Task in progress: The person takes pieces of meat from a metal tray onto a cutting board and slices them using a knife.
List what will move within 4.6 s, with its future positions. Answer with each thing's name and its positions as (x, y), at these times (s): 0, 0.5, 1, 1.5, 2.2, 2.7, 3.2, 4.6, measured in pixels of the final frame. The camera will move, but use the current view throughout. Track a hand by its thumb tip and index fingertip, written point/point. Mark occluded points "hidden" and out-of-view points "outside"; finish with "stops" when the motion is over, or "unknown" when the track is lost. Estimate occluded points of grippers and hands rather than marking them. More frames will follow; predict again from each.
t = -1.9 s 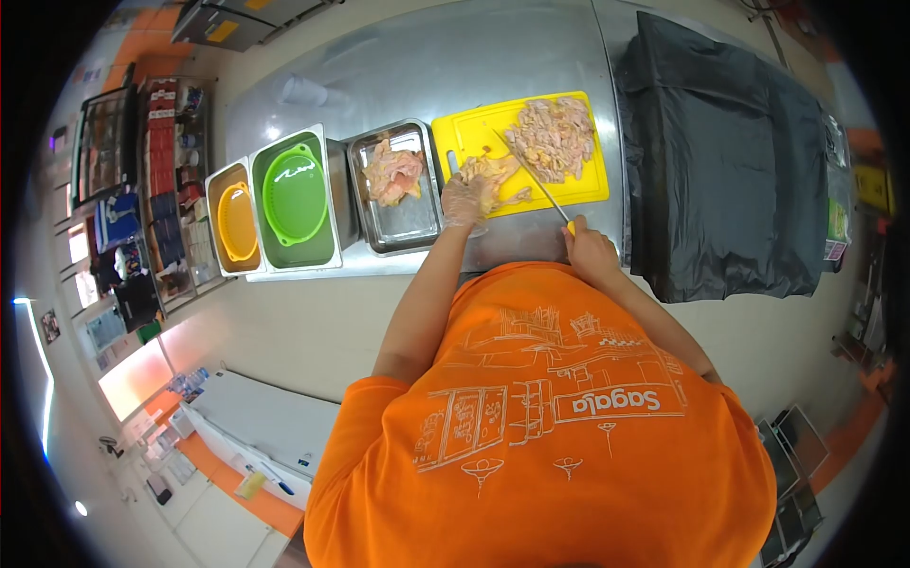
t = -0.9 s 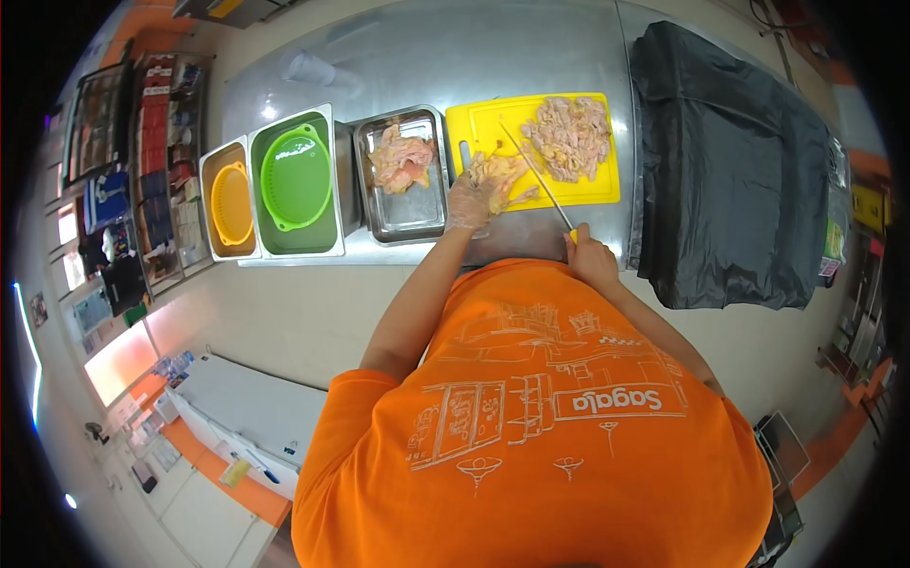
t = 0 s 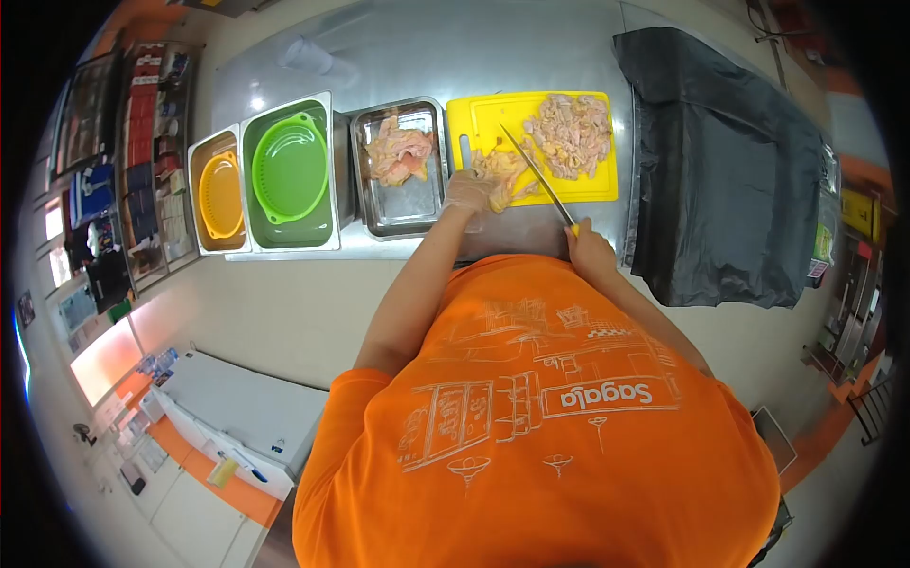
yellow-handled knife: (542, 180) (561, 161) (560, 172) (532, 175) (514, 146) (571, 222) (596, 202) (602, 180)
yellowish raw chicken piece: (500, 173) (512, 149) (495, 157) (489, 169) (493, 174) (499, 168) (535, 146) hidden
left hand: (500, 189)/(493, 186) (518, 141)/(517, 135) (496, 164)/(487, 151) (492, 190)/(487, 191) (502, 200)/(488, 201) (499, 189)/(480, 186) (540, 156)/(530, 153) (533, 148)/(531, 138)
right hand: (569, 231)/(585, 232) (579, 219)/(591, 222) (575, 232)/(586, 235) (555, 232)/(568, 233) (530, 190)/(544, 193) (593, 271)/(605, 268) (606, 262)/(617, 264) (611, 241)/(621, 244)

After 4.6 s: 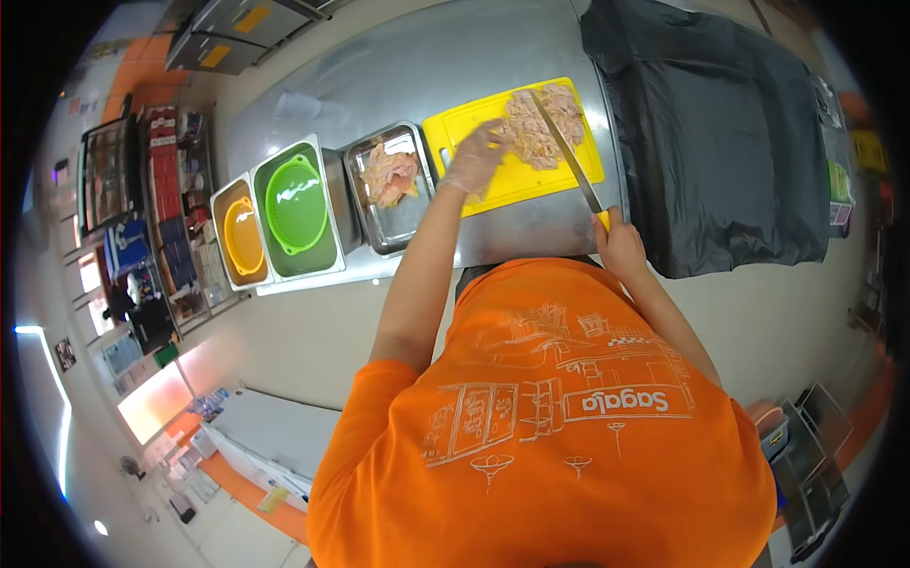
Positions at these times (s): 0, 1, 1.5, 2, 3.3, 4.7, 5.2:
yellow-handled knife: (573, 160) (553, 194) (565, 169) (561, 171) (561, 174) (491, 170) (479, 146)
pink raw chicken piece: hidden (467, 167) (485, 152) (483, 147) (485, 155) (467, 165) (466, 165)
left hand: (500, 145)/(498, 136) (466, 159)/(463, 160) (460, 133)/(445, 134) (486, 160)/(478, 152) (507, 186)/(498, 171) (472, 181)/(450, 145) (471, 184)/(455, 152)
right hand: (594, 219)/(608, 222) (586, 240)/(598, 237) (594, 224)/(608, 225) (588, 222)/(600, 222) (587, 224)/(600, 226) (508, 219)/(530, 220) (492, 191)/(516, 192)

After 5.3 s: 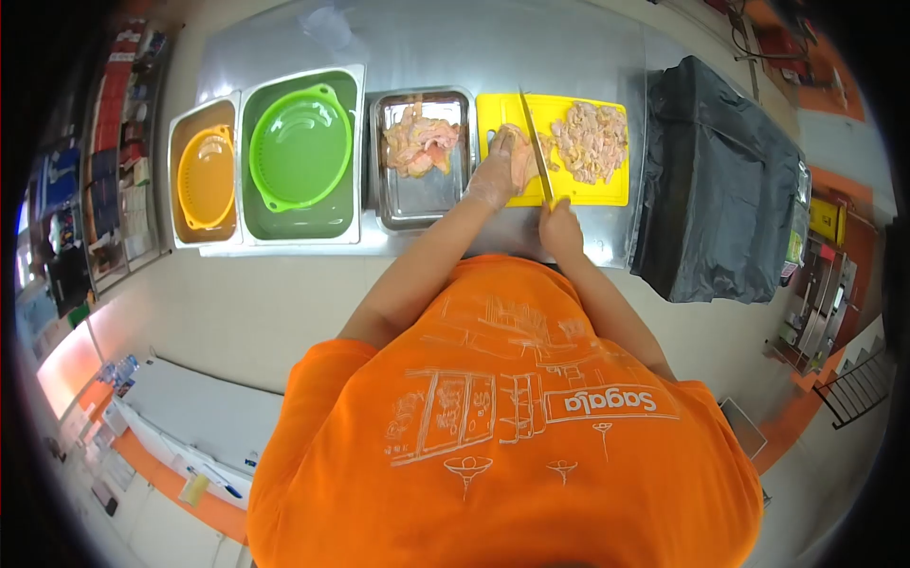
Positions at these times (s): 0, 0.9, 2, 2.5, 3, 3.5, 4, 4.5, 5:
yellow-handled knife: (537, 151) (572, 180) (595, 220) (597, 209) (571, 200) (548, 186) (536, 179) (527, 166) (525, 149)
pink raw chicken piece: (523, 158) (516, 160) (521, 139) (534, 162) (529, 161) (526, 162) (526, 160) (525, 158) (520, 153)
left hand: (524, 178)/(516, 138) (516, 131)/(505, 119) (533, 180)/(528, 171) (550, 203)/(548, 194) (523, 129)/(508, 124) (520, 145)/(508, 139) (510, 134)/(501, 136) (507, 138)/(500, 142) (508, 145)/(499, 149)
right hand: (544, 204)/(560, 209) (577, 237)/(589, 242) (599, 274)/(607, 278) (596, 267)/(604, 271) (576, 260)/(585, 263) (557, 243)/(568, 248) (544, 236)/(557, 242) (531, 224)/(546, 231) (529, 198)/(545, 203)

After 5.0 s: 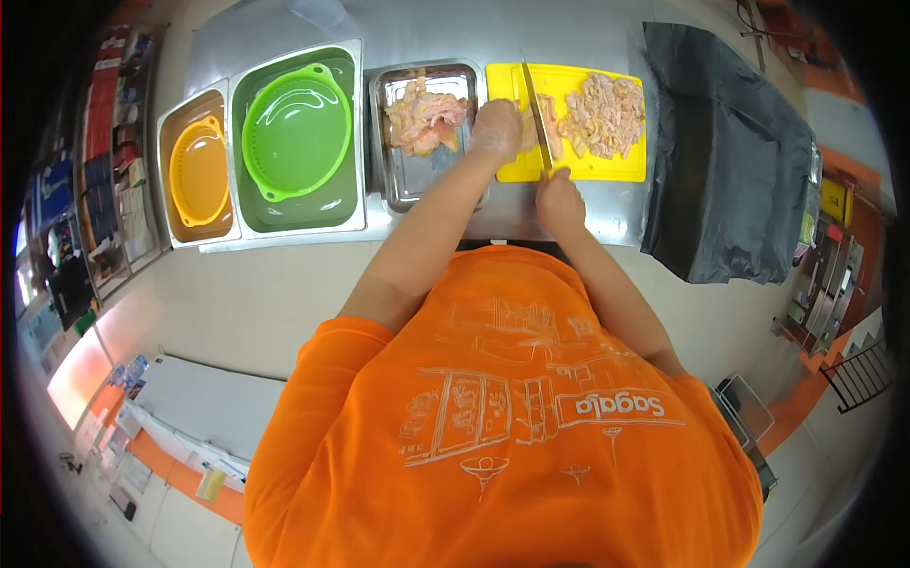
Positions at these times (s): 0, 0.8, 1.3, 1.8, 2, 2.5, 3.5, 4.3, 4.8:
yellow-handled knife: (539, 124) (539, 107) (542, 110) (631, 180) (634, 186) (646, 187) (639, 190) (591, 191) (573, 129)
pink raw chicken piece: (533, 128) (533, 127) (534, 127) (567, 118) (571, 132) (581, 148) (556, 132) stops
left hand: (520, 119)/(510, 124) (520, 115)/(510, 119) (519, 125)/(511, 125) (565, 132)/(556, 115) (573, 140)/(561, 126) (614, 146)/(599, 140) (613, 162)/(601, 167) (572, 158)/(544, 166) (579, 157)/(549, 163)
right hand: (544, 174)/(561, 180) (546, 162)/(563, 168) (550, 159)/(565, 165) (620, 241)/(626, 247) (625, 243)/(630, 249) (636, 241)/(640, 248) (631, 250)/(636, 256) (603, 246)/(615, 253) (582, 186)/(595, 194)

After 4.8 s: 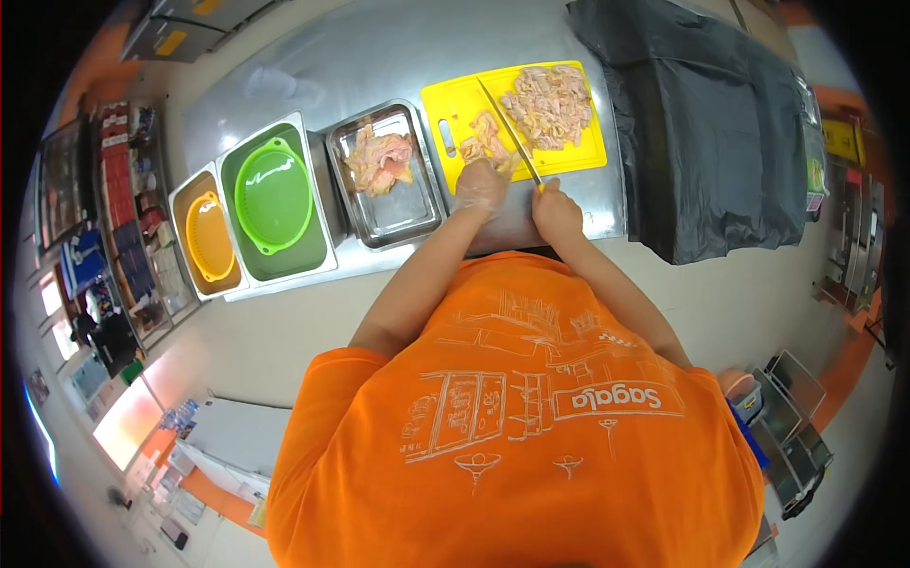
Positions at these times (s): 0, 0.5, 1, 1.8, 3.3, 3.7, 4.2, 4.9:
yellow-handled knife: (512, 135) (566, 171) (535, 176) (522, 153) (528, 149) (527, 153) (550, 157) (562, 200)
left hand: (519, 161)/(498, 174) (535, 162)/(525, 162) (501, 175)/(488, 179) (498, 176)/(485, 184) (487, 177)/(478, 177) (487, 178)/(476, 180) (521, 175)/(508, 179) (506, 153)/(497, 150)
right hand: (533, 189)/(552, 193) (581, 229)/(593, 235) (557, 230)/(572, 234) (547, 206)/(561, 210) (548, 203)/(562, 206) (551, 207)/(566, 209) (568, 214)/(584, 220) (588, 250)/(602, 251)

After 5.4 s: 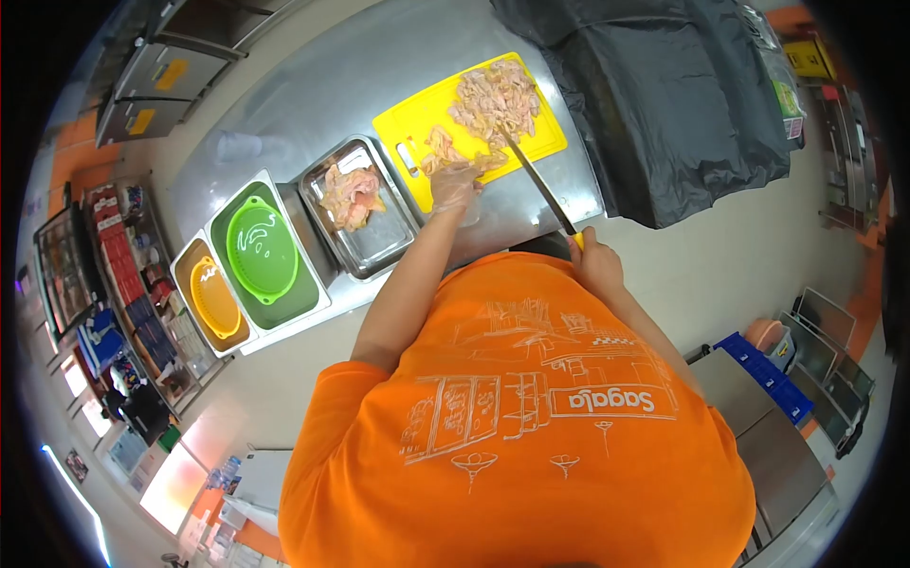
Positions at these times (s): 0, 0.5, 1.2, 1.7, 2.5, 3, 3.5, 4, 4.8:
yellow-handled knife: (543, 189) (508, 189) (539, 147) (501, 176) (463, 135) (457, 127) (528, 195) (525, 189) (475, 157)
pink raw chicken piece: (448, 153) (445, 157) (434, 152) (446, 152) (440, 155) (445, 150) (442, 154) (450, 145) (424, 153)
left hand: (479, 166)/(476, 167) (469, 179)/(469, 188) (496, 135)/(493, 140) (473, 167)/(477, 176) (461, 162)/(454, 159) (474, 170)/(464, 171) (437, 131)/(429, 129) (458, 113)/(447, 110) (418, 138)/(408, 145)
right hand: (569, 241)/(587, 242) (541, 236)/(558, 235) (558, 212)/(574, 214) (535, 226)/(552, 227) (496, 183)/(515, 182) (489, 169)/(508, 166) (566, 243)/(582, 239) (561, 243)/(577, 241) (509, 208)/(525, 206)

